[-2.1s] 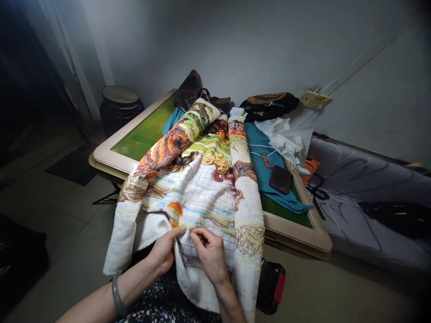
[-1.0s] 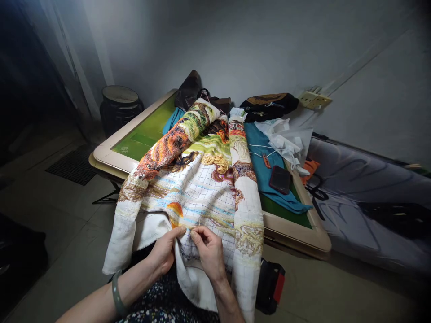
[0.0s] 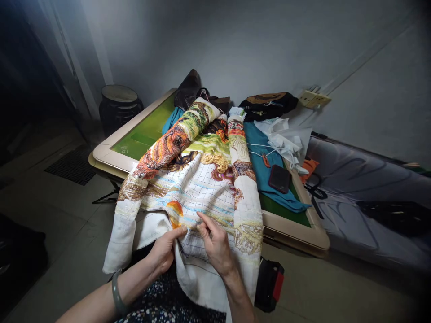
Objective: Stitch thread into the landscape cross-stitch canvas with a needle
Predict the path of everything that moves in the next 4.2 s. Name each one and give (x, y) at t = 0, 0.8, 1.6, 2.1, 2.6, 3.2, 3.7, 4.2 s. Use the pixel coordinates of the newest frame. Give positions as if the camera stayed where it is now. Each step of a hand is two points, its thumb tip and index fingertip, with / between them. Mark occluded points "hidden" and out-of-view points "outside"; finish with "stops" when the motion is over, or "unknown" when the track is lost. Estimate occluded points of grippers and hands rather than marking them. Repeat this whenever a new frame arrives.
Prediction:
sewing needle: (196, 226) (190, 224) (194, 219) (193, 238) (192, 244) (192, 240) (193, 204) (202, 219)
orange embroidery thread: hidden hidden (189, 225) hidden hidden (191, 229) (191, 217) (196, 220)
left hand: (188, 228)/(189, 222) (188, 228)/(189, 224) (190, 227)/(190, 223) (187, 236)/(187, 234) (182, 267)/(178, 283) (196, 218)/(192, 223) (193, 230)/(189, 238) (190, 225)/(190, 233)
right hand: (201, 225)/(196, 212) (194, 222)/(190, 226) (199, 218)/(193, 220) (199, 238)/(192, 241) (197, 244)/(190, 247) (197, 243)/(190, 242) (197, 208)/(194, 204) (206, 215)/(205, 212)

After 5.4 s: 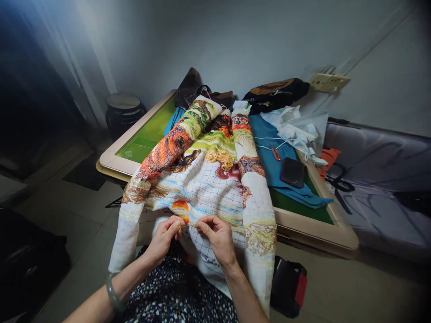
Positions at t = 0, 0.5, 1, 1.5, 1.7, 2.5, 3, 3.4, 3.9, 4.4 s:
landscape cross-stitch canvas: (203, 189) (203, 189) (203, 189) (203, 189) (203, 189) (203, 189) (203, 189) (203, 189) (210, 164) (204, 173)
sewing needle: (194, 225) (200, 224) (194, 225) (191, 223) (191, 222) (190, 222) (191, 221) (191, 221) (215, 175) (209, 189)
orange embroidery thread: (188, 223) (193, 223) (188, 223) (188, 222) (188, 222) (188, 221) (189, 220) (189, 220) (214, 173) (201, 191)
left hand: (181, 221)/(185, 230) (185, 221)/(190, 220) (187, 221)/(185, 232) (189, 218)/(186, 230) (189, 218)/(186, 230) (189, 218)/(186, 229) (190, 219)/(187, 226) (190, 219)/(186, 226) (214, 174)/(211, 179) (204, 188)/(200, 198)
right hand: (197, 222)/(199, 225) (202, 221)/(203, 224) (197, 222)/(198, 226) (195, 223)/(190, 227) (196, 223)/(190, 226) (195, 223)/(190, 227) (197, 221)/(191, 225) (196, 220)/(190, 224) (219, 179)/(211, 177) (214, 188)/(210, 188)

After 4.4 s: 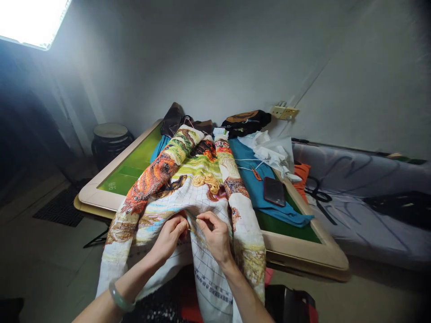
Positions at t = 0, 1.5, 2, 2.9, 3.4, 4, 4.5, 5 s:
sewing needle: (195, 220) (183, 232) (183, 232) (185, 230) (185, 230) (185, 231) (185, 231) (183, 237)
orange embroidery thread: (188, 223) (180, 232) (180, 231) (183, 230) (183, 229) (183, 231) (183, 230) (178, 233)
left hand: (189, 220)/(187, 231) (180, 228)/(181, 239) (180, 227)/(181, 238) (183, 227)/(183, 235) (184, 227)/(184, 236) (183, 228)/(182, 236) (182, 232)/(185, 234) (181, 241)/(179, 240)
right hand: (200, 218)/(197, 219) (188, 230)/(183, 235) (187, 230)/(182, 234) (188, 227)/(183, 233) (189, 228)/(184, 233) (189, 229)/(183, 234) (189, 230)/(184, 234) (189, 237)/(184, 242)

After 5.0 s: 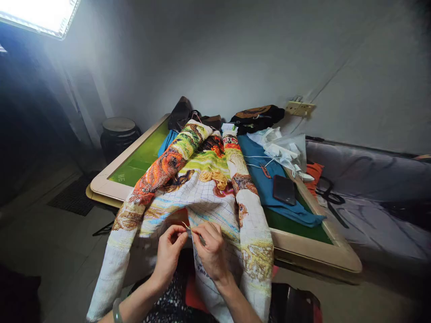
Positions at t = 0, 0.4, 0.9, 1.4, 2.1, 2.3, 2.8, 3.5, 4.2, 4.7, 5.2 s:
left hand: (188, 233)/(186, 232) (191, 230)/(189, 233) (183, 226)/(182, 230) (177, 226)/(177, 227) (181, 224)/(183, 235) (176, 216)/(186, 226) (182, 228)/(185, 228) (183, 224)/(185, 232) (183, 224)/(184, 231) (185, 226)/(186, 232) (189, 226)/(189, 233)
right hand: (196, 230)/(191, 235) (194, 232)/(189, 238) (194, 231)/(190, 233) (191, 224)/(189, 227) (191, 225)/(189, 228) (192, 225)/(189, 227) (192, 225)/(190, 227) (190, 226)/(186, 229) (190, 226)/(185, 228) (193, 224)/(186, 228) (194, 224)/(188, 230)

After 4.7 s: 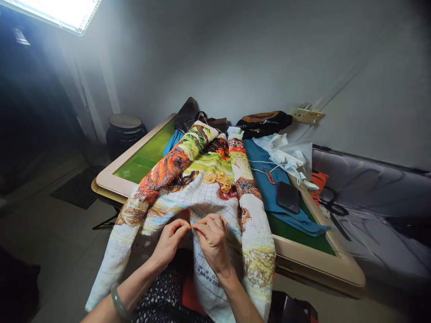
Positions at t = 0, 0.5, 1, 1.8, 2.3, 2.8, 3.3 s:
sewing needle: (192, 227) (193, 229) (194, 228) (195, 229) (195, 236) stops
orange embroidery thread: (191, 227) (191, 228) (192, 228) (193, 228) (192, 234) stops
left hand: (189, 226)/(189, 232) (193, 226)/(192, 234) (192, 227)/(194, 231) (193, 227)/(196, 231) (194, 234)/(190, 239) (192, 234)/(187, 241) (194, 234)/(191, 241)
right hand: (197, 225)/(189, 227) (198, 225)/(192, 230) (200, 226)/(194, 230) (200, 227)/(194, 230) (199, 234)/(193, 239) (199, 236)/(194, 241) (198, 237)/(193, 243)

